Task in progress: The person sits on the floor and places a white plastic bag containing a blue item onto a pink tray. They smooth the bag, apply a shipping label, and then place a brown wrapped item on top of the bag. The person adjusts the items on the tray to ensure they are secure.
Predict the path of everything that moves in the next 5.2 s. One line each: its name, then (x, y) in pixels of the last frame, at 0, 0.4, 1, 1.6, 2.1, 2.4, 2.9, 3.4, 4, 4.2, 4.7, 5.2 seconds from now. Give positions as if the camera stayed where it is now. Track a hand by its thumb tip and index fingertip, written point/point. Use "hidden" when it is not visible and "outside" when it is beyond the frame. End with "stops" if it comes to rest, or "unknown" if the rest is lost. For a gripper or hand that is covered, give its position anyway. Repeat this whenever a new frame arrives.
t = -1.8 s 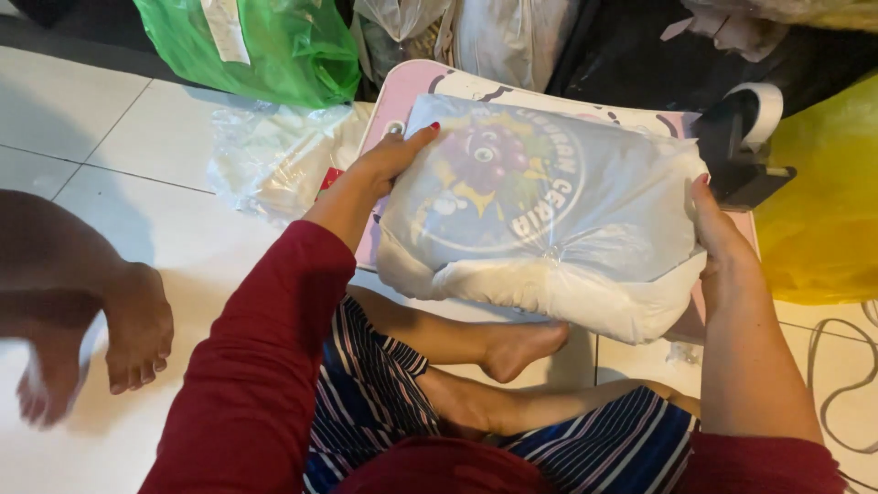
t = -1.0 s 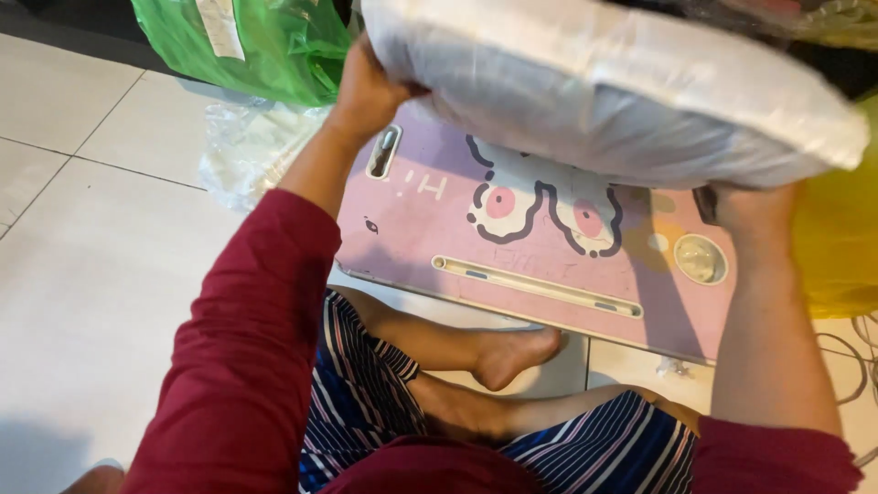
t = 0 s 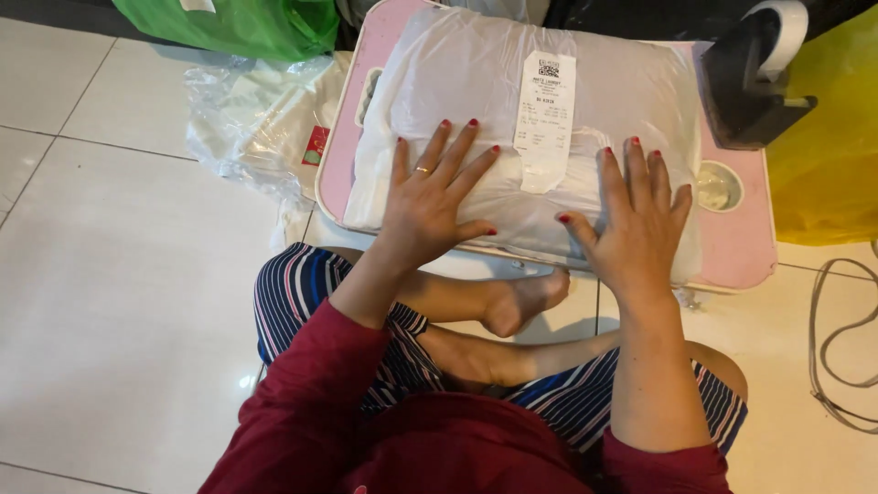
white plastic bag with label: (528, 137) (532, 144) (532, 144) (532, 144) (529, 146) (524, 147) (529, 145) (529, 145) (535, 139) (531, 149) (530, 153) (530, 159)
left hand: (500, 232)/(495, 148) (454, 234)/(455, 198) (517, 228)/(522, 202) (523, 236)/(540, 207) (517, 233)/(542, 208) (512, 233)/(539, 216) (515, 264)/(524, 241) (456, 230)/(442, 178) (559, 149)/(556, 95) (551, 169)/(550, 117) (547, 187)/(548, 135) (552, 102)/(551, 51)
right hand: (563, 214)/(607, 150) (627, 249)/(670, 206) (556, 222)/(569, 198) (538, 228)/(545, 207) (550, 216)/(544, 199) (547, 222)/(540, 208) (534, 229)/(543, 190) (598, 244)/(644, 200) (598, 153)/(628, 102) (584, 171)/(612, 130) (580, 185)/(613, 144) (620, 118)/(638, 84)

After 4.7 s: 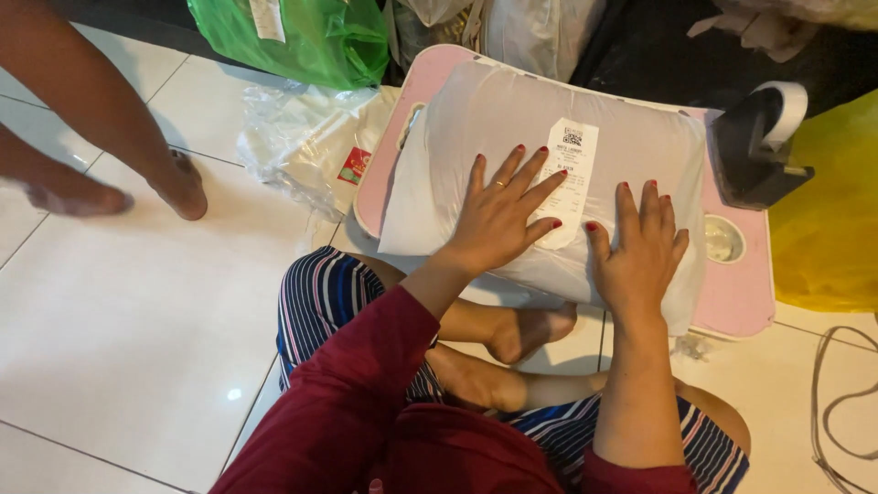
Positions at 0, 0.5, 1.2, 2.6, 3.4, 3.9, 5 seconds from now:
white plastic bag with label: (546, 189) (545, 194) (537, 220) (538, 219) (543, 242) (672, 54) (570, 185)
left hand: (559, 221)/(563, 174) (569, 146)/(572, 104) (508, 153)/(519, 109) (480, 86)/(451, 93) (462, 147)/(468, 128) (493, 38)/outside (524, 243)/(528, 186)
right hand: (588, 222)/(621, 189) (628, 167)/(647, 139) (672, 198)/(687, 154) (660, 142)/(679, 152) (686, 227)/(688, 212) (808, 132)/(847, 93) (611, 255)/(637, 215)

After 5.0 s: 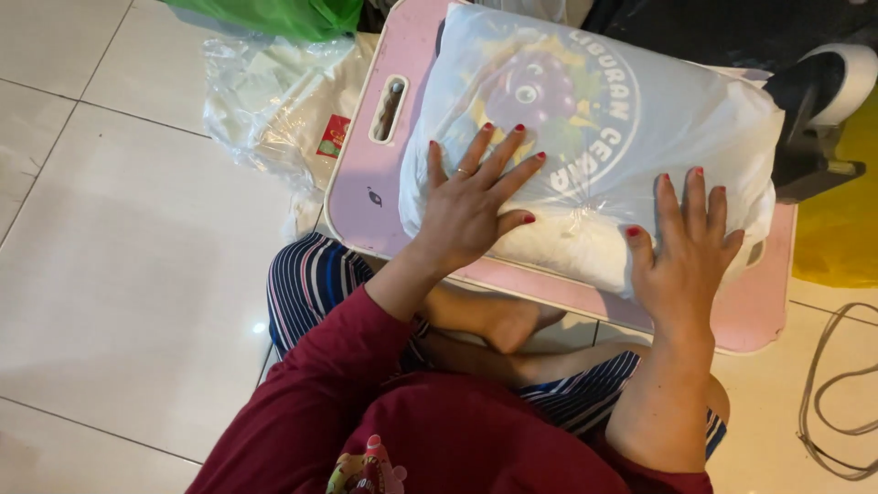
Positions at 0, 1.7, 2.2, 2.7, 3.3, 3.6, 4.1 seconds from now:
left hand: (535, 218)/(539, 154) (578, 212)/(606, 165) (569, 215)/(586, 167) (572, 223)/(588, 157) (540, 227)/(568, 160) (568, 243)/(585, 202) (604, 222)/(604, 152)

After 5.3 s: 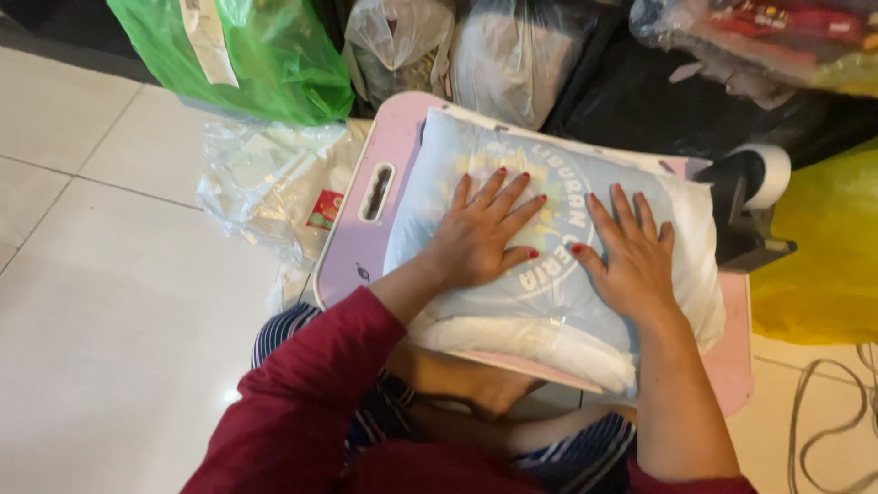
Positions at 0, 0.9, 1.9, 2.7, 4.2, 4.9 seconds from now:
white plastic bag with label: (556, 250) (551, 235) (549, 211) (553, 217) (550, 216) (553, 227)
clear-wrapped pack of blue and brown clothes: (556, 236) (553, 204) (551, 181) (558, 185) (558, 189) (545, 180)
left hand: (535, 248)/(541, 190) (448, 216)/(430, 181) (500, 245)/(507, 199) (523, 295)/(557, 216) (526, 301)/(564, 228) (509, 361)/(539, 307)
right hand: (575, 241)/(589, 192) (653, 275)/(675, 266) (608, 256)/(613, 233) (558, 264)/(559, 252) (557, 281)/(553, 288) (555, 263)/(586, 222)

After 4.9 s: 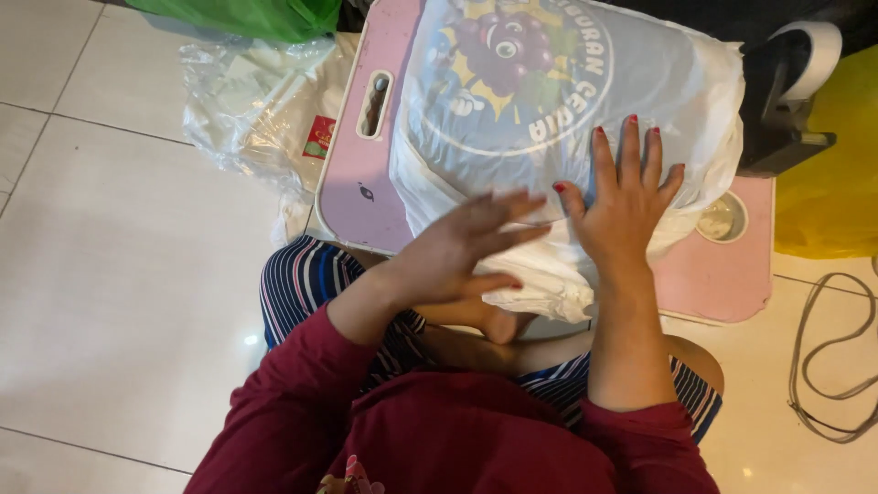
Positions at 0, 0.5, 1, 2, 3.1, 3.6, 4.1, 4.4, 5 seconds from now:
white plastic bag with label: (565, 137) (556, 140) (555, 124) (537, 206) (522, 160) (534, 128) (539, 94) (539, 105) (549, 56)
left hand: (518, 283)/(550, 222) (560, 150)/(562, 87) (530, 220)/(555, 155) (371, 281)/(386, 273) (524, 83)/(524, 31) outside (496, 32)/outside (511, 94)/(533, 40) (468, 8)/outside
right hand: (567, 180)/(603, 129) (585, 176)/(620, 123) (539, 209)/(574, 146) (642, 357)/(623, 345) (606, 109)/(619, 64) (623, 1)/outside (657, 119)/(665, 53) (679, 71)/(674, 32) (674, 137)/(682, 98)

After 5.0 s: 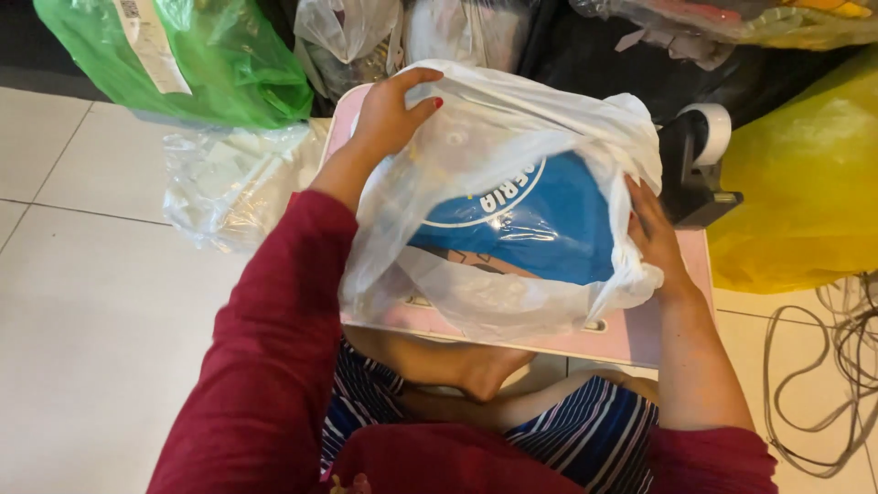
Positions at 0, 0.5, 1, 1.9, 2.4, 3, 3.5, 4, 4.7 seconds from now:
white plastic bag with label: (508, 151) (558, 151) (527, 159) (517, 177) (536, 157) (533, 164) (524, 154) (536, 98) (565, 70)
clear-wrapped pack of blue and brown clothes: (514, 203) (514, 203) (514, 203) (517, 220) (534, 209) (522, 235) (521, 226) (521, 186) (508, 192)
left hand: (435, 114)/(437, 84) (412, 140)/(414, 110) (480, 257)/(493, 217) (402, 254)/(380, 160) (398, 238)/(363, 147) (381, 193)/(377, 173) (354, 145)/(354, 131) (415, 109)/(399, 76) (405, 53)/(403, 39)
right hand: (622, 215)/(625, 179) (700, 266)/(718, 232) (615, 275)/(630, 228) (604, 312)/(629, 243) (638, 284)/(675, 229) (624, 276)/(627, 248) (653, 278)/(654, 205) (628, 180)/(660, 132) (660, 120)/(677, 105)

